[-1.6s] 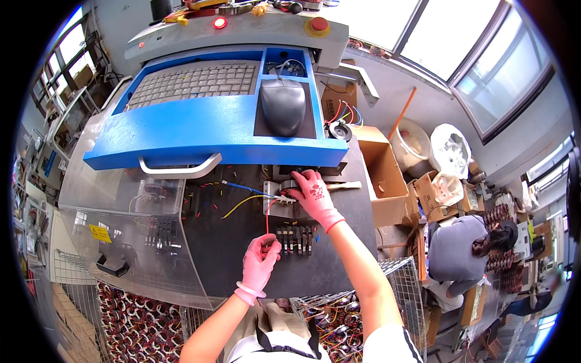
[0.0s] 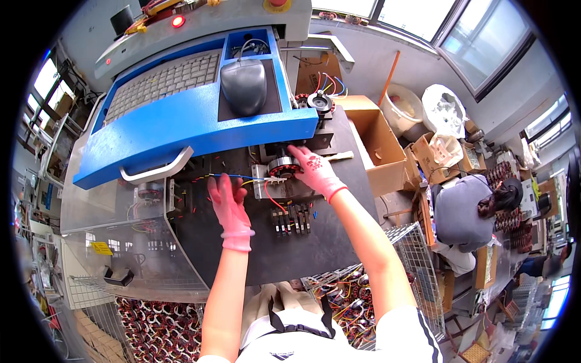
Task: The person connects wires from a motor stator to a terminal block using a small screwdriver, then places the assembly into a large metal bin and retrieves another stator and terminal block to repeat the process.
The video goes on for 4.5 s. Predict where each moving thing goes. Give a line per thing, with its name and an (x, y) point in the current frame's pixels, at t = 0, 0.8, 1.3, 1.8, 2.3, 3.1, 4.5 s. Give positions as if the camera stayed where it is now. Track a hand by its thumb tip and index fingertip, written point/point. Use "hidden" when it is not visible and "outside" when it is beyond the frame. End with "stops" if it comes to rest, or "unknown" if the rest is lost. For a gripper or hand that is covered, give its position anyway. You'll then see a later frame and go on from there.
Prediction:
clear sliding safety cover: (123, 238) (123, 238) (123, 238) (123, 238) (123, 238) (123, 238) (147, 231)
left hand: (223, 180)/(220, 174) (303, 260)/(298, 250) (290, 255)/(283, 235) (251, 217)/(254, 214) (287, 255)/(287, 244) (289, 257)/(282, 235) (176, 302)/(195, 291)
right hand: (297, 172)/(291, 147) (282, 208)/(286, 213) (282, 209)/(286, 205) (283, 209)/(286, 204) (266, 210)/(268, 214) (276, 214)/(282, 209) (223, 294)/(220, 289)

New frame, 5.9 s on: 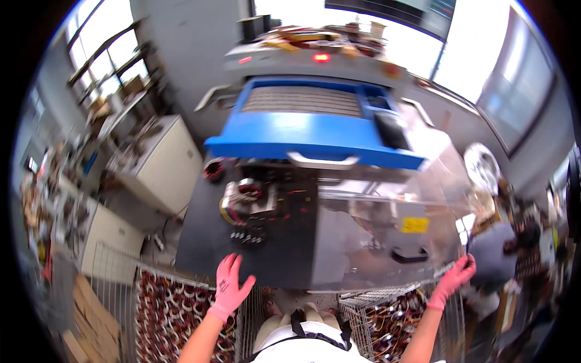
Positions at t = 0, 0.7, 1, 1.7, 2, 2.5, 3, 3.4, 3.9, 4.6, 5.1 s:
red and silver motor stator with wires: (249, 188) (249, 188) (253, 191) (266, 339) outside outside outside outside outside stops
clear sliding safety cover: (390, 222) (349, 238) (349, 238) (349, 238) (349, 238) (349, 238) (349, 238) hidden hidden hidden hidden
left hand: (252, 279)/(239, 258) (251, 261)/(246, 242) (254, 257)/(247, 239) (239, 340)/(262, 322) outside outside outside outside outside stops
right hand: (466, 258)/(468, 257) (243, 202)/(239, 204) (252, 194)/(250, 182) (257, 292)/(252, 293) outside/(228, 361) outside outside outside outside stops

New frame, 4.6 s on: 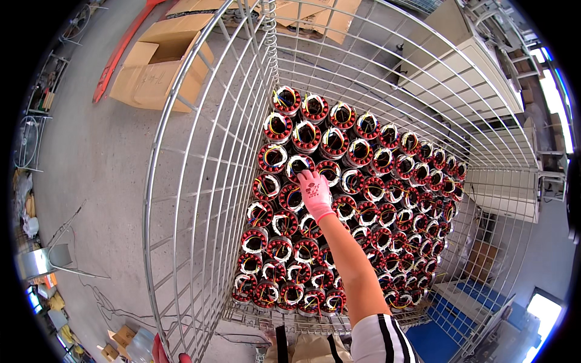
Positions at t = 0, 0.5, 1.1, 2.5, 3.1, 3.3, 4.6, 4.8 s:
right hand: (300, 183)/(300, 175) (294, 179)/(301, 174) (296, 177)/(302, 171) (306, 163)/(303, 172) (298, 205)/(297, 206) (299, 196)/(294, 199) (304, 219)/(298, 222) (303, 242)/(299, 242)

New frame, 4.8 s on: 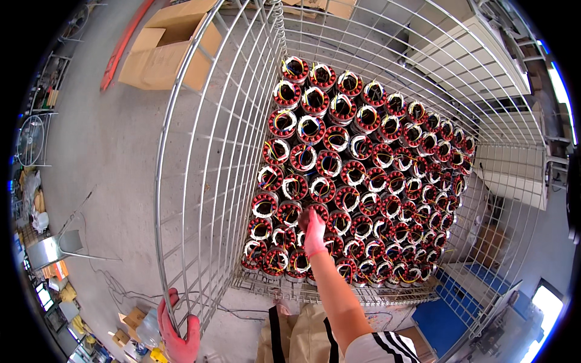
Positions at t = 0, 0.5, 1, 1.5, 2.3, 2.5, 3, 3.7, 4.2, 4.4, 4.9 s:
left hand: (188, 322)/(174, 297) (189, 323)/(175, 299) (193, 327)/(177, 300) (193, 323)/(178, 296) (194, 321)/(177, 297) (196, 319)/(177, 295) (195, 320)/(178, 295) (187, 290)/(177, 271) (214, 294)/(190, 289) (324, 344)/(337, 340) outside
right hand: (312, 209)/(308, 210) (283, 221)/(291, 212) (300, 203)/(286, 188) (296, 233)/(296, 230) (290, 234)/(281, 236) (279, 258)/(271, 260) (285, 243)/(286, 249) (317, 270)/(312, 263) outside outside (331, 361)/(330, 358)

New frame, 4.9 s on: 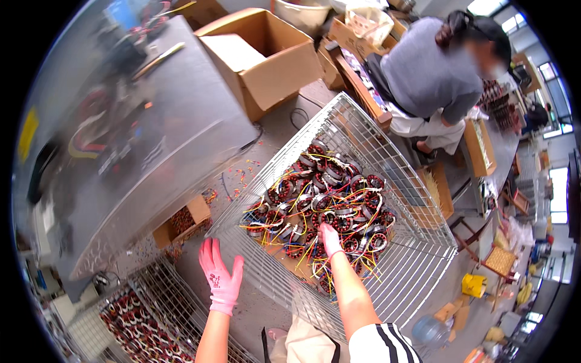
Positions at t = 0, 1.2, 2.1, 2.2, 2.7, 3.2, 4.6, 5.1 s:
red and silver motor stator with wires: (327, 221) (229, 331) outside outside (101, 330) (69, 292) (49, 198) (49, 198)
left hand: (239, 260)/(215, 241) (197, 323)/(213, 306) outside/(124, 353) outside/(111, 340) (82, 336)/(87, 342) (90, 307)/(84, 296) (63, 262)/(59, 251) (89, 260)/(80, 245)
right hand: (320, 225)/(319, 224) (247, 343)/(247, 303) outside outside/(126, 359) (87, 342)/(88, 318) (63, 292)/(65, 272) (53, 234)/(59, 233) (60, 227)/(63, 222)

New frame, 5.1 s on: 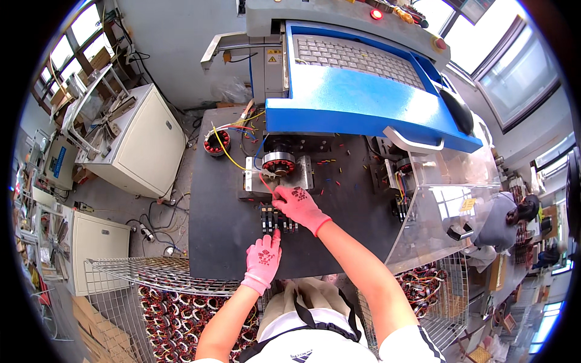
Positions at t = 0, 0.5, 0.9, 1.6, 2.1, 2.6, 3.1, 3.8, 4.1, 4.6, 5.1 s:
clear sliding safety cover: (447, 209) (447, 209) (447, 209) (447, 209) (447, 209) (447, 209) (447, 209) (419, 194) (374, 208) (295, 215) (283, 219)
left hand: (279, 250)/(276, 231) (282, 174)/(273, 151) (279, 251)/(273, 232) (272, 239)/(269, 227) (285, 226)/(283, 214) (273, 251)/(263, 229) (271, 249)/(250, 227) (271, 255)/(258, 247) (357, 308)/(353, 299) (398, 263)/(399, 245) (403, 236)/(399, 217)
right hand: (275, 202)/(278, 199) (281, 174)/(271, 191) (271, 199)/(275, 203) (271, 201)/(275, 199) (265, 189)/(261, 210) (268, 202)/(272, 202) (265, 205)/(269, 201) (477, 225)/(466, 224) (433, 245)/(426, 247) (362, 275)/(359, 271) (402, 206)/(408, 188)

